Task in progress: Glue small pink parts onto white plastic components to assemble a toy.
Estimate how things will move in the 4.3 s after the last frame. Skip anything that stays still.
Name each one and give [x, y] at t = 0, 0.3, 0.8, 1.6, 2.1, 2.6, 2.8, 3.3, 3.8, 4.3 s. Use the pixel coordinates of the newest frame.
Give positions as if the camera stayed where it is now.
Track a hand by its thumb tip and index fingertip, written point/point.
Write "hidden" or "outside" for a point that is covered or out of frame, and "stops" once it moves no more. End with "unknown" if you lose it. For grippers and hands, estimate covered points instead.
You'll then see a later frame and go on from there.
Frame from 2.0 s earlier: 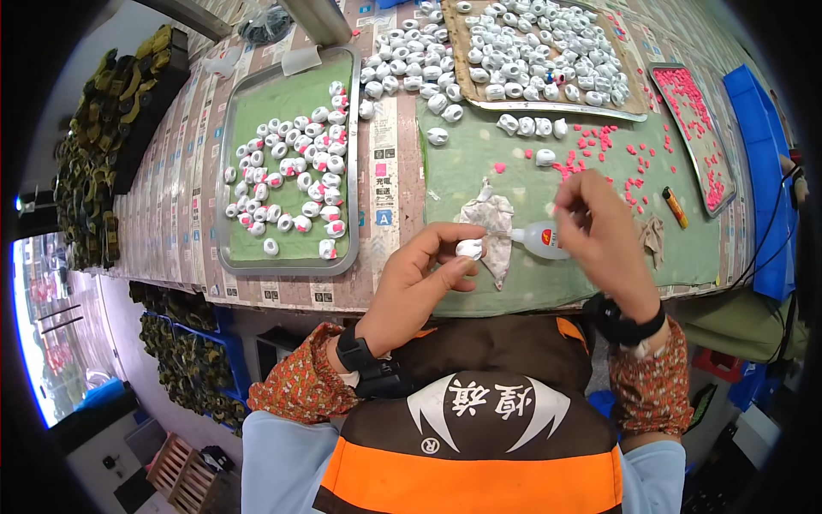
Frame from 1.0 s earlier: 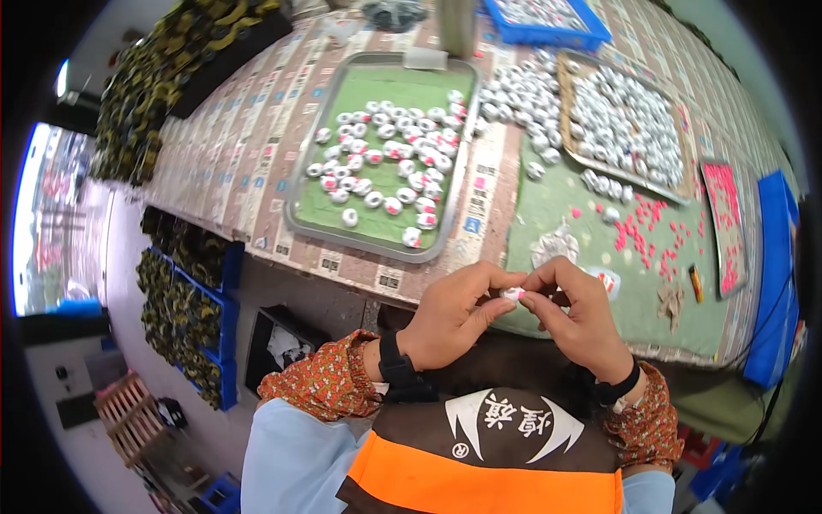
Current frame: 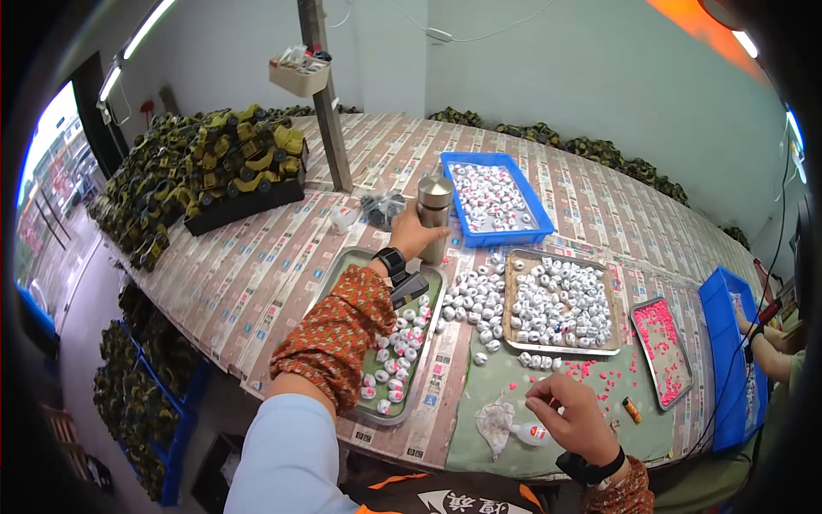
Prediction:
steel thermos bottle: [433, 231] [434, 221] [345, 379] [306, 482] [281, 491] outside outside outside outside outside
steel thermos lid: [435, 190] [433, 170] [441, 420] outside outside hidden hidden hidden hidden hidden
left hand: [447, 232]/[418, 199] [455, 211]/[432, 186] [378, 388]/[348, 349] outside/[305, 460] outside/[270, 465] outside outside unknown
right hand: [531, 403]/[534, 396] [538, 388]/[542, 379] [344, 420]/[393, 337] outside outside unknown

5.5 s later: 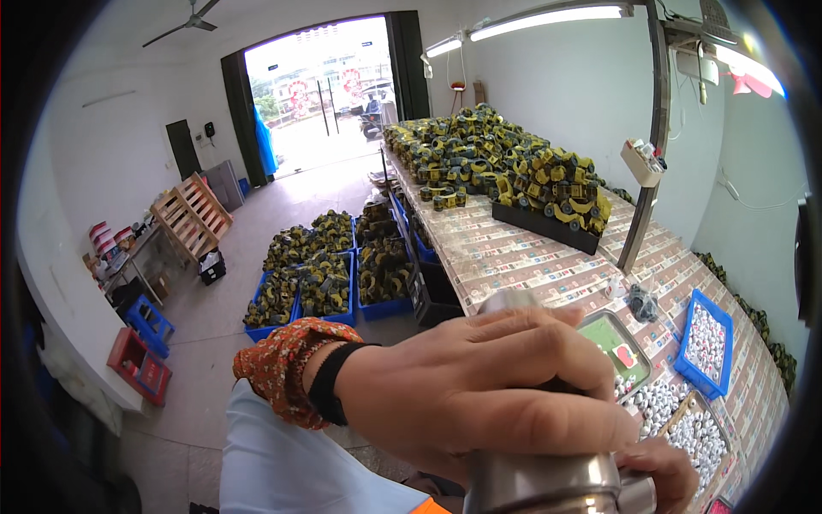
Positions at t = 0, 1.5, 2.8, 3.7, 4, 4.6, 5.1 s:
steel thermos bottle: [537, 418] [624, 408] [694, 316] [673, 318] [671, 319] [660, 325] [660, 325]
steel thermos lid: [635, 495] [654, 392] [705, 305] [692, 295] [687, 294] [704, 304] hidden
left hand: [537, 478]/[616, 436] [612, 443]/[637, 395] [688, 340]/[691, 296] [671, 324]/[668, 302] [667, 325]/[664, 306] [663, 427]/[669, 431] [652, 443]/[661, 447]
right hand: outside/[629, 457] [637, 397]/[661, 370] [700, 433]/[705, 427] [702, 464]/[703, 465] [706, 464]/[692, 473] [690, 487]/[711, 458] unknown

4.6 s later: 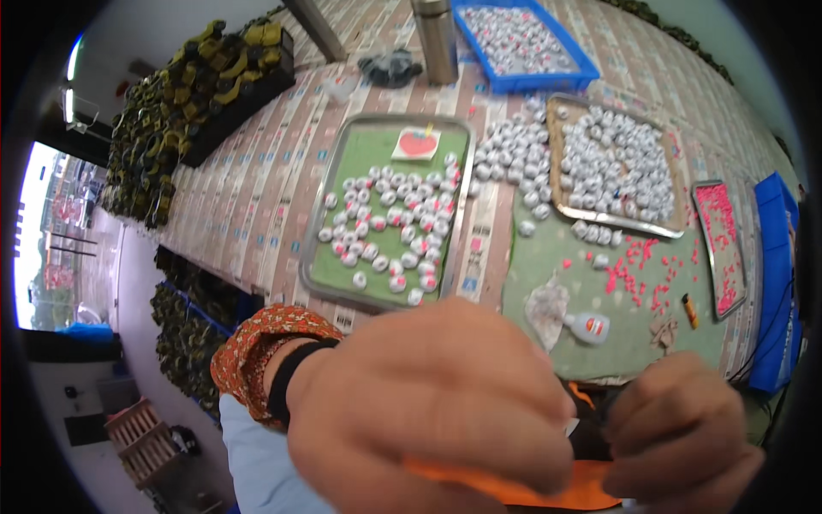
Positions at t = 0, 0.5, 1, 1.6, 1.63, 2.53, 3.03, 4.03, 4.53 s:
small plastic glue bottle: [588, 326] [588, 326] [588, 326] [589, 321] [590, 321] [589, 381] [582, 381] [577, 328] [577, 328]
white plastic toy component: [527, 227] [527, 227] [527, 227] [534, 239] [536, 249] [536, 334] [537, 341] [533, 321] [532, 320]
left hand: [526, 458]/[551, 456] [530, 460]/[558, 458] [510, 218]/[514, 208] [531, 249]/[538, 233] [533, 257]/[539, 241] [537, 347]/[535, 327] [533, 355]/[535, 331] [526, 336]/[538, 310] [526, 332]/[535, 310]
right hand: outside outside [717, 432]/[721, 436] [590, 340]/[595, 305] [591, 339]/[597, 305] [574, 381]/[592, 361] [569, 380]/[585, 359] [623, 294]/[627, 287] [596, 256]/[598, 250]

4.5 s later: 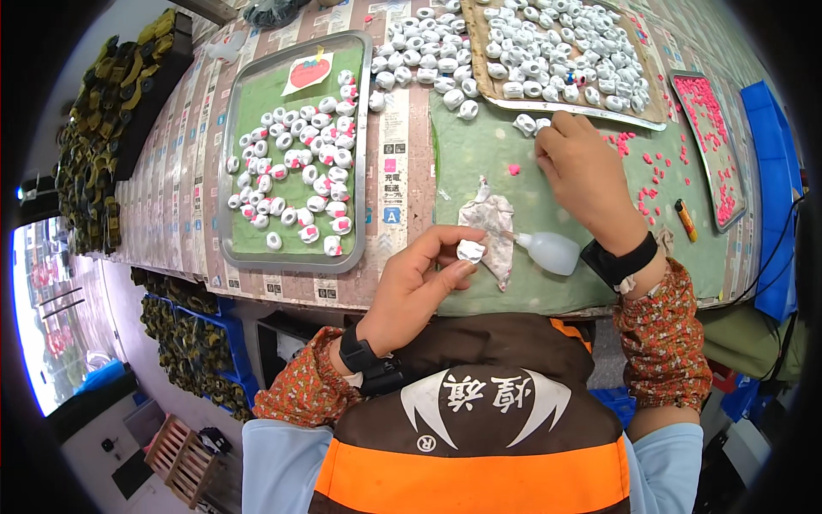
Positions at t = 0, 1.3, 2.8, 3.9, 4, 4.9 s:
white plastic toy component: [470, 252] [485, 253] [465, 256] [496, 254] [497, 254] [504, 264]
left hand: [467, 266]/[476, 236] [484, 271]/[483, 234] [462, 273]/[460, 244] [482, 268]/[489, 241] [486, 267]/[494, 240] [498, 275]/[507, 247]
right hand: [548, 155]/[548, 148] [517, 275]/[528, 254] [668, 119]/[666, 113] [666, 191]/[666, 182] [656, 198]/[655, 188] [528, 281]/[531, 271]

